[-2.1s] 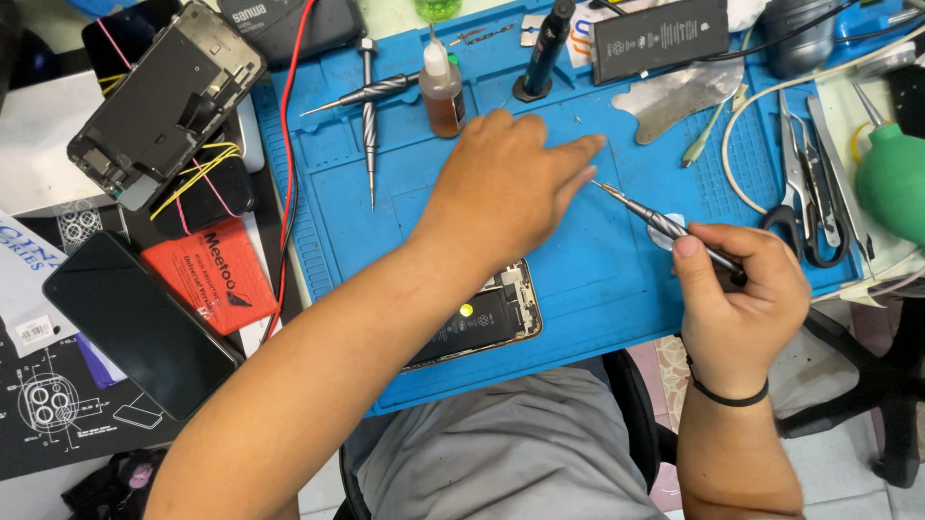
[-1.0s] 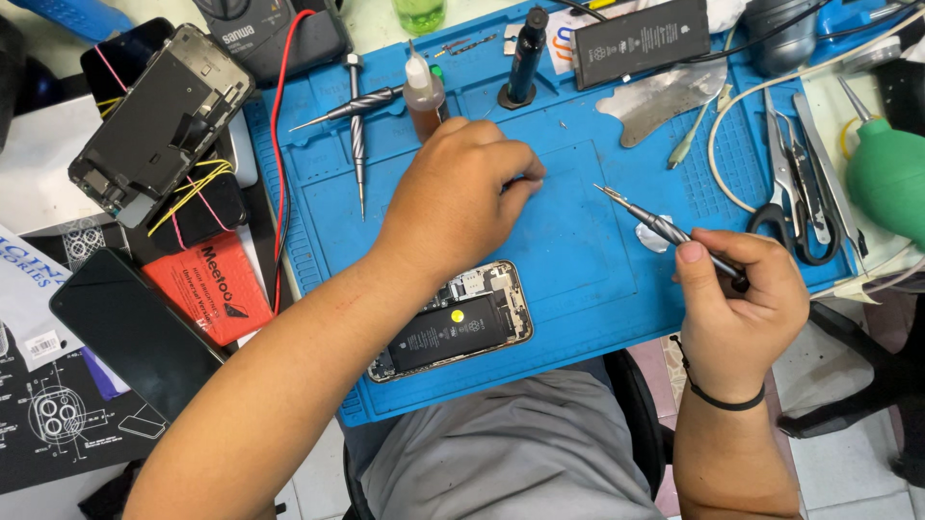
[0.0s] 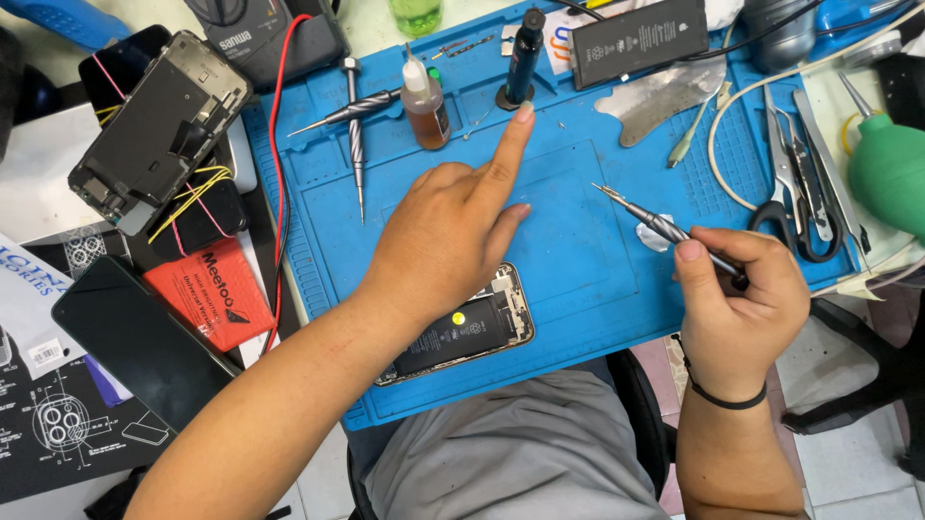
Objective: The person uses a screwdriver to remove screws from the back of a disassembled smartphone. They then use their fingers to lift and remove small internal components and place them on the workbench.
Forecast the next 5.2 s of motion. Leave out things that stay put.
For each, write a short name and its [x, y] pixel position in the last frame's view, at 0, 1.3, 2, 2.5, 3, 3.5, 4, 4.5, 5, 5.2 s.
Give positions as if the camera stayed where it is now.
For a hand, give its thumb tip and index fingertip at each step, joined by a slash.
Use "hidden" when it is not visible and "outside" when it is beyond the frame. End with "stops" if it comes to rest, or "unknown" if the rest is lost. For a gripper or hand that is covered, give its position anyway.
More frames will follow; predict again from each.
silver precision screwdriver with black end: [669, 231] [665, 232] [659, 233] [659, 236] [656, 233] [657, 234] [659, 237] [657, 236] [655, 238] [648, 246]
thin silver metal bracket: hidden hidden hidden [497, 297] [507, 301] hidden hidden hidden [505, 192] [497, 197]
left hand: [524, 218]/[526, 113] [486, 193]/[476, 89] [522, 339]/[504, 280] [515, 340]/[500, 276] [509, 332]/[497, 282] [477, 259]/[463, 248] [410, 209]/[420, 190] [483, 191]/[497, 174] [499, 205]/[486, 183] [450, 339]/[429, 280]
right hand: [681, 238]/[699, 240] [677, 241]/[695, 243] [671, 240]/[692, 239] [669, 242]/[691, 240] [668, 237]/[690, 238] [668, 242]/[691, 241] [668, 244]/[694, 241] [669, 246]/[695, 243] [666, 246]/[691, 240] [657, 251]/[678, 252]

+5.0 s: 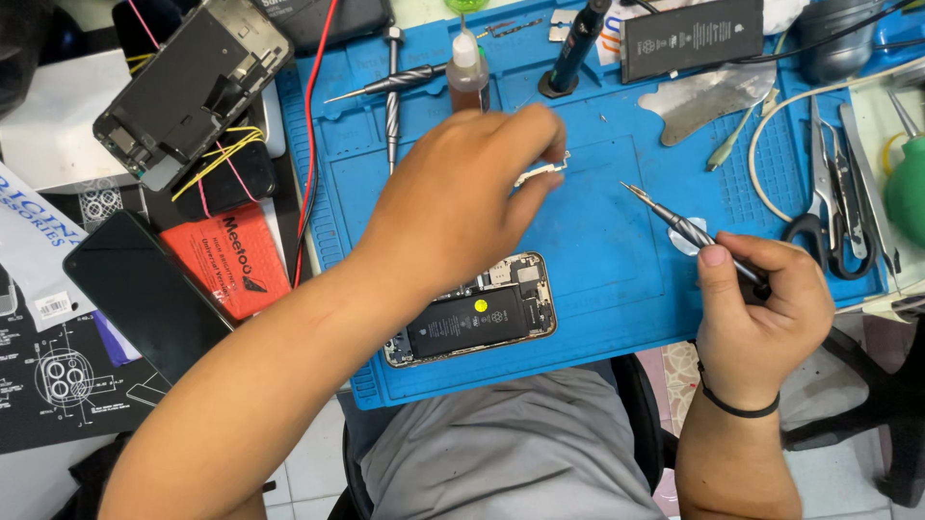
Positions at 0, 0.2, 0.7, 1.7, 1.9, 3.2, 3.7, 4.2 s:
silver precision screwdriver with black end: [694, 234] [684, 242] [663, 275] [624, 279] [624, 279] hidden hidden [562, 252]
left hand: [550, 181]/[541, 156] [482, 317]/[467, 253] [432, 368]/[364, 282] [438, 358]/[379, 291] stops
right hand: [706, 243]/[732, 240] [695, 248]/[716, 251] [676, 283]/[700, 274] [629, 306]/[652, 287] [626, 301]/[646, 276] [538, 306]/[533, 284] [538, 303]/[534, 284] [535, 311]/[530, 285]

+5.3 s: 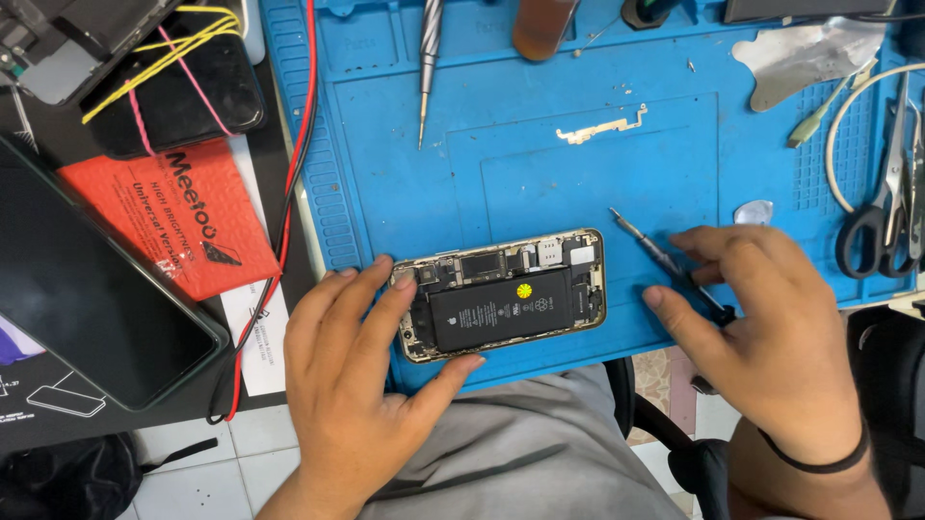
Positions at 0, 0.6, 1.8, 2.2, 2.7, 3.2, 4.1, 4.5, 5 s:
silver precision screwdriver with black end: [672, 266] [730, 281] [686, 337] [674, 337] [688, 303] [671, 313] [655, 341] [690, 328] [686, 265]
right hand: [653, 297]/[685, 250] [746, 321]/[768, 282] [710, 367]/[709, 331] [701, 374]/[696, 335] [715, 322]/[725, 284] [694, 337]/[699, 310] [656, 360]/[676, 346] [701, 351]/[703, 314] [662, 288]/[678, 251]

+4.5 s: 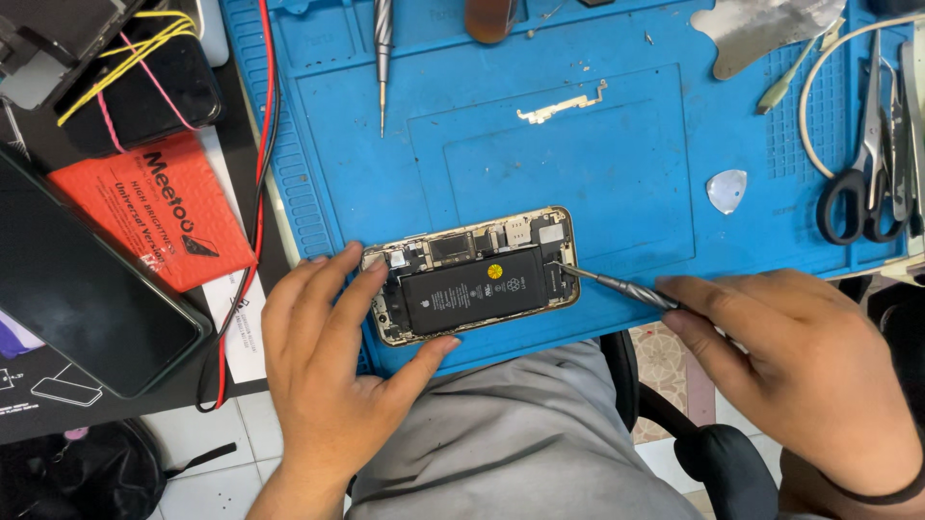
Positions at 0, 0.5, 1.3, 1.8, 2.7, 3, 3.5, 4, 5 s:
silver precision screwdriver with black end: [649, 298] [634, 234] [558, 203] [558, 203] [631, 227] [638, 225] [689, 239] [705, 270] [602, 300]
left hand: [444, 338]/[376, 267] [444, 339]/[372, 266] [439, 336]/[369, 266] [441, 337]/[371, 265] [439, 341]/[373, 278] [440, 343]/[374, 298] [441, 342]/[378, 299] [442, 341]/[380, 294] [443, 340]/[382, 288]
right hand: [677, 326]/[676, 290] [634, 265]/[645, 227] [562, 278]/[551, 256] [561, 278]/[548, 262] [632, 274]/[654, 224] [643, 261]/[653, 226] [709, 270]/[711, 238] [763, 320]/[758, 272] [670, 345]/[666, 321]

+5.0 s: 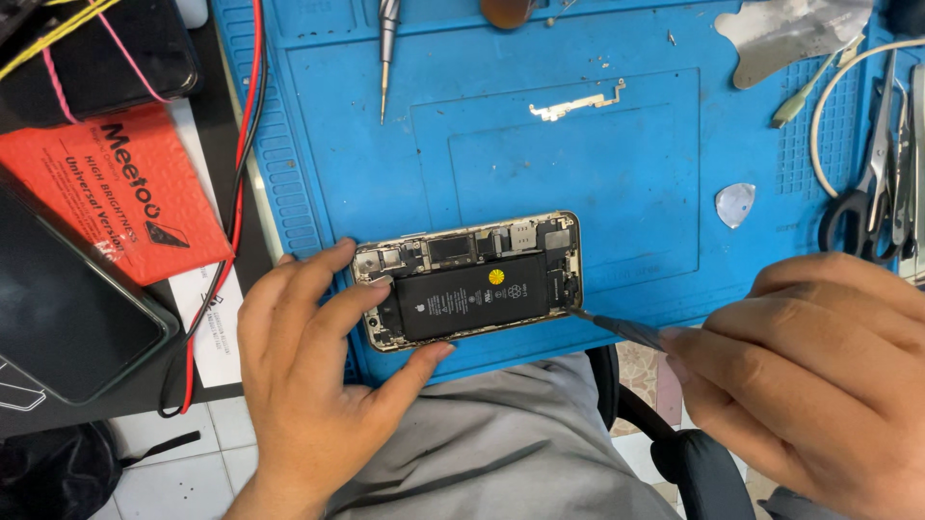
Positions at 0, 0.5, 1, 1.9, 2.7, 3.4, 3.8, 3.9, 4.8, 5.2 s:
silver precision screwdriver with black end: [643, 335] [637, 339] [713, 326] hidden hidden [712, 370] [722, 312] [705, 308] [773, 258] [793, 361]
left hand: [438, 347]/[375, 289] [439, 344]/[376, 285] [456, 316]/[395, 251] [596, 201]/[552, 118] [453, 340]/[383, 273] [492, 381]/[455, 331] [550, 380]/[547, 328] [564, 376]/[559, 322] [547, 28]/[553, 8] [455, 345]/[341, 209]
right hand: [682, 368]/[683, 344] [673, 354]/[682, 349] [706, 388]/[702, 347] [560, 302]/[566, 302] [684, 388]/[633, 299] [708, 357]/[695, 313] [722, 287]/[724, 259] [704, 287]/[706, 259] [739, 244]/[757, 222] [708, 326]/[748, 310]

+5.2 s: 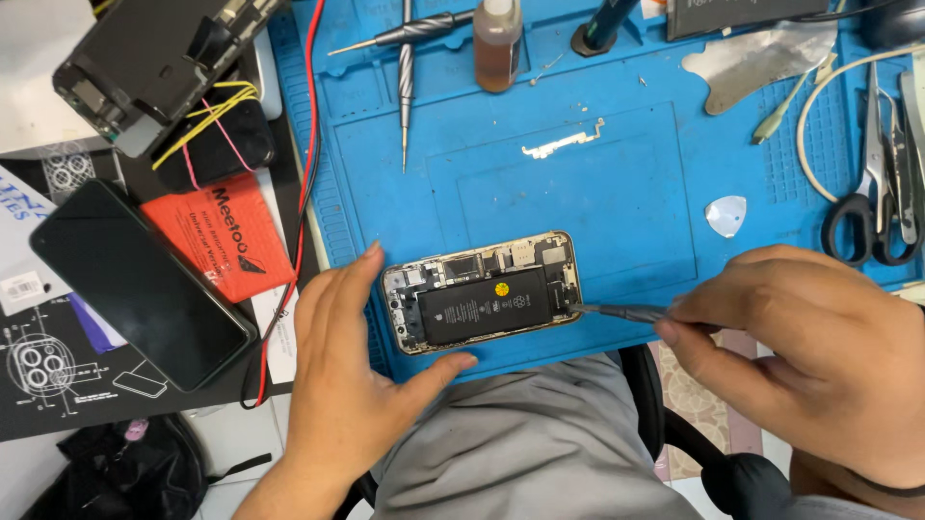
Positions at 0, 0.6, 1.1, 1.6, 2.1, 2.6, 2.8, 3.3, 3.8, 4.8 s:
silver precision screwdriver with black end: [647, 313] [617, 327] [607, 327] [599, 326] [592, 325] [595, 321] [649, 307] [667, 322] [713, 270] [632, 247]
left hand: [465, 352]/[377, 243] [462, 346]/[371, 250] [464, 345]/[378, 250] [462, 345]/[374, 253] [464, 343]/[377, 250] [462, 343]/[390, 258] [453, 353]/[400, 286] [541, 358]/[507, 269] [507, 122]/[506, 116] [470, 357]/[371, 250]
right hand: [672, 331]/[697, 313] [632, 344]/[653, 325] [632, 341]/[648, 334] [667, 374]/[583, 317] [652, 385]/[595, 309] [652, 369]/[627, 323] [701, 334]/[692, 306] [702, 331]/[705, 307] [734, 286]/[752, 268] [634, 296]/[638, 279]

